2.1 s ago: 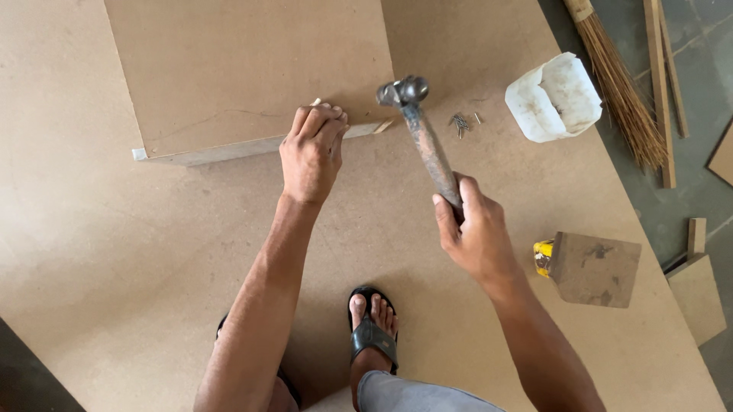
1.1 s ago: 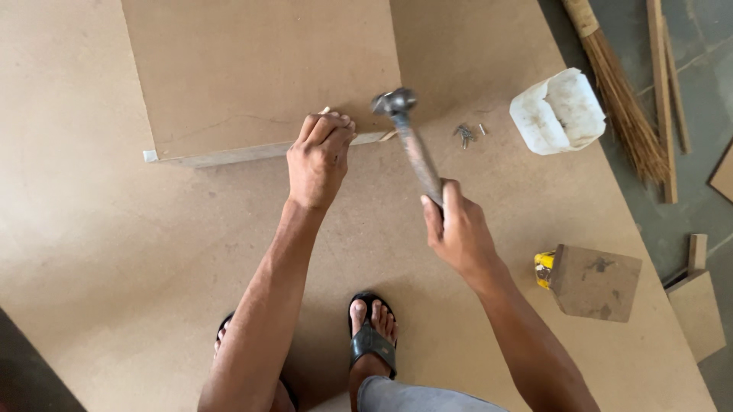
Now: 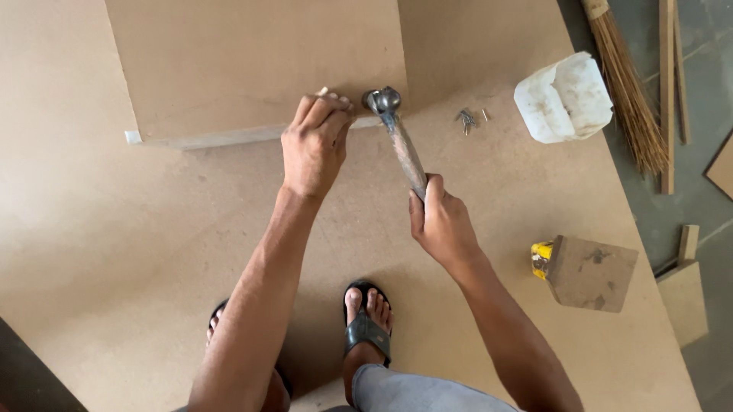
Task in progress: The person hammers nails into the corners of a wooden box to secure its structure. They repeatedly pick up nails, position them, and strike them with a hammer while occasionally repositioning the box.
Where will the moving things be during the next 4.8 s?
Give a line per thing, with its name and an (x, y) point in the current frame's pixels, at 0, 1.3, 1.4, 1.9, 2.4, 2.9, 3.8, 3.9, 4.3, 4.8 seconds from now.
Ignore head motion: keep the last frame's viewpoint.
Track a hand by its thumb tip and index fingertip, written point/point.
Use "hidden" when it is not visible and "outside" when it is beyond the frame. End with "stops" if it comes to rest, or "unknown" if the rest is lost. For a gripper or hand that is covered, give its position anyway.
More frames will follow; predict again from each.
ball-peen hammer with wooden handle: (405, 152) (410, 145) (416, 142) (430, 185) (434, 191) (413, 198) stops
left hand: (350, 117)/(352, 113) (349, 116)/(352, 113) (348, 112)/(348, 113) (400, 111)/(371, 56) (385, 112)/(360, 66) (329, 121)/(304, 79) (218, 140)/(223, 99) (250, 137)/(259, 92) (385, 114)/(389, 67) (339, 119)/(327, 71)
right hand: (412, 197)/(425, 186) (412, 187)/(427, 175) (418, 187)/(434, 174) (413, 200)/(414, 201) (418, 208)/(422, 205) (403, 211)/(405, 212) (402, 207)/(400, 208) (402, 206)/(400, 209) (400, 203)/(401, 209) (411, 185)/(424, 202)

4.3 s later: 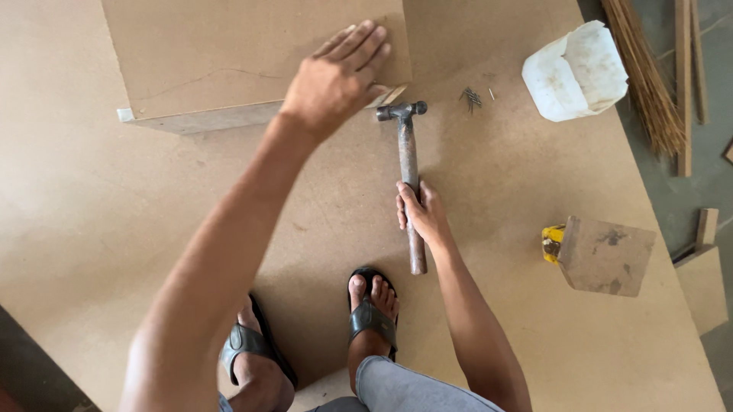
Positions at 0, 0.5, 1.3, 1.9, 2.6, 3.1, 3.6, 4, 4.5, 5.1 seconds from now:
ball-peen hammer with wooden handle: (409, 175) (408, 177) (407, 182) (407, 182) (418, 196) (432, 171) (413, 175) (408, 172) (345, 129) (338, 134)
small steel nail: (491, 94) (491, 94) (410, 143) (366, 127) (285, 98) (281, 99) (277, 96) (279, 95) (279, 101) (275, 105)
left hand: (383, 92)/(386, 42) (336, 98)/(321, 45) (277, 185)/(285, 175) (337, 172)/(335, 166) (294, 97)/(294, 98) (291, 100)/(289, 99) (287, 98)/(288, 97) (288, 98)/(288, 98) (292, 105)/(286, 99) (291, 107)/(285, 101)
right hand: (400, 186)/(401, 193) (411, 168)/(424, 186) (434, 150)/(433, 150) (384, 178)/(398, 162) (404, 207)/(412, 186) (415, 202)/(443, 179) (405, 204)/(410, 200) (402, 205)/(408, 194) (369, 186)/(366, 122) (362, 187)/(357, 124)

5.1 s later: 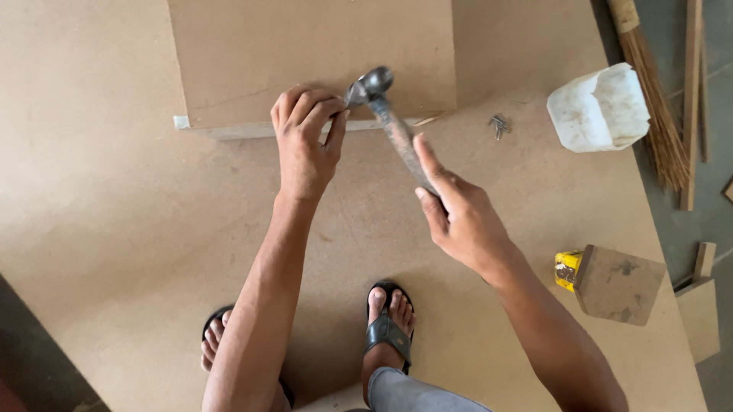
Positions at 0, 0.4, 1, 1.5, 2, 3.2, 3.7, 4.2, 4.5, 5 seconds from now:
ball-peen hammer with wooden handle: (402, 140) (430, 146) (426, 164) (419, 162) (419, 155) (420, 161) (393, 150) (386, 154) stops
left hand: (344, 112)/(341, 106) (336, 136)/(316, 105) (334, 118)/(288, 74) (334, 126)/(329, 109) (330, 119)/(328, 111) stops
right hand: (419, 192)/(425, 132) (430, 190)/(443, 156) (427, 200)/(438, 171) (420, 195)/(431, 166) (425, 194)/(436, 164) (406, 192)/(420, 176) (398, 191)/(412, 171) (396, 193)/(410, 175) stops

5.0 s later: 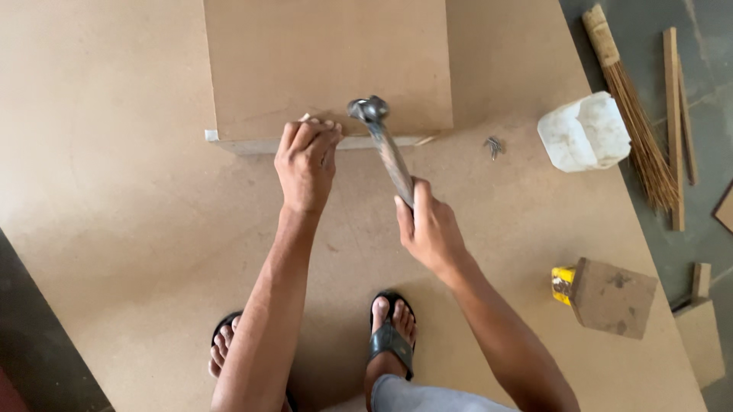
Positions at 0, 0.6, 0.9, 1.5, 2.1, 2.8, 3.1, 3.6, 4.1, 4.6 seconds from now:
ball-peen hammer with wooden handle: (393, 162) (451, 182) (513, 205) (538, 204) (481, 112) (390, 199) (401, 199) (366, 192) (350, 185) (357, 177)
left hand: (339, 132)/(338, 129) (367, 138)/(376, 133) (480, 148)/(483, 138) (516, 130)/(524, 117) (300, 153)/(298, 147) (288, 150)/(287, 146) (291, 146)/(291, 143) (294, 148)/(288, 142) (293, 149)/(289, 142) (287, 153)/(284, 144)
right hand: (399, 201)/(412, 185) (437, 202)/(440, 197) (491, 218)/(490, 215) (512, 222)/(513, 217) (473, 155)/(488, 154) (380, 226)/(387, 220) (389, 226)/(394, 220) (369, 224)/(379, 212) (361, 224)/(374, 212) (364, 223)/(376, 206)

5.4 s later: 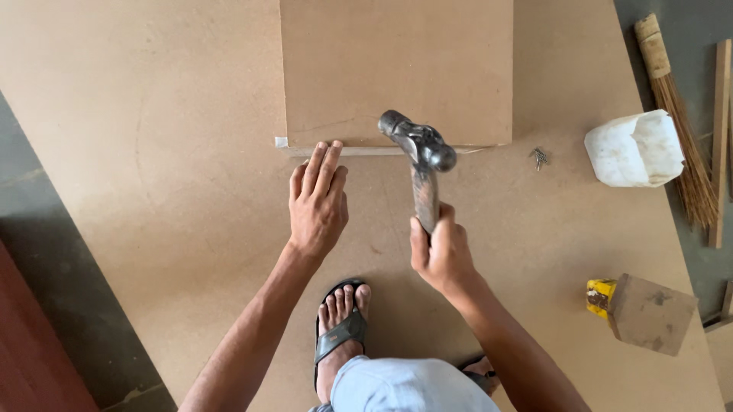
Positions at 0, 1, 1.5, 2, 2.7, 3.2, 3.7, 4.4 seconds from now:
ball-peen hammer with wooden handle: (425, 189) (395, 173) (398, 177) (410, 233) (407, 243) stops
left hand: (333, 185)/(340, 170) (334, 182)/(339, 167) (333, 181)/(338, 169) (403, 153)/(398, 119) (461, 142)/(446, 91) (406, 142)/(387, 97) (366, 146)/(343, 99) (294, 157)/(276, 112)
right hand: (409, 217)/(422, 203) (405, 214)/(417, 197) (404, 213)/(416, 198) (413, 248)/(428, 232) (403, 247)/(426, 227) (403, 244)/(425, 225) stops

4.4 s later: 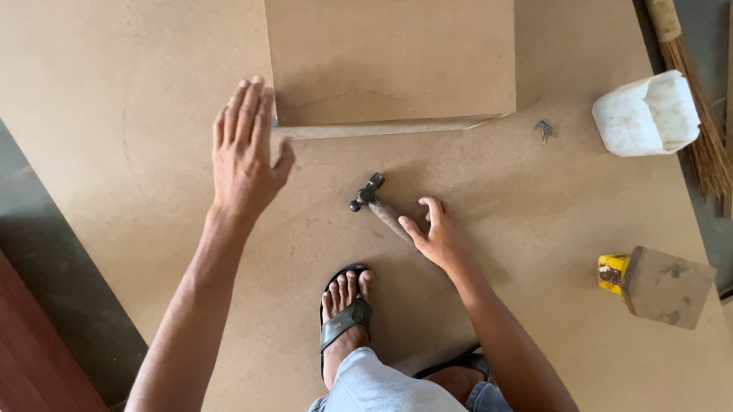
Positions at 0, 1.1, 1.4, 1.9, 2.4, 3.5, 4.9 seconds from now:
large brown wooden box: (393, 63) (393, 63) (366, 35) outside outside outside outside
left hand: (287, 137)/(265, 89) (328, 135)/(360, 92) (333, 191)/(318, 155) (294, 167)/(257, 140) (314, 216)/(284, 186) (298, 8)/outside (290, 116)/(271, 84)
right hand: (401, 220)/(422, 199) (469, 145)/(488, 128) (447, 144)/(461, 127) (427, 20)/(440, 4) outside (593, 14)/(622, 28) (488, 95)/(524, 56)

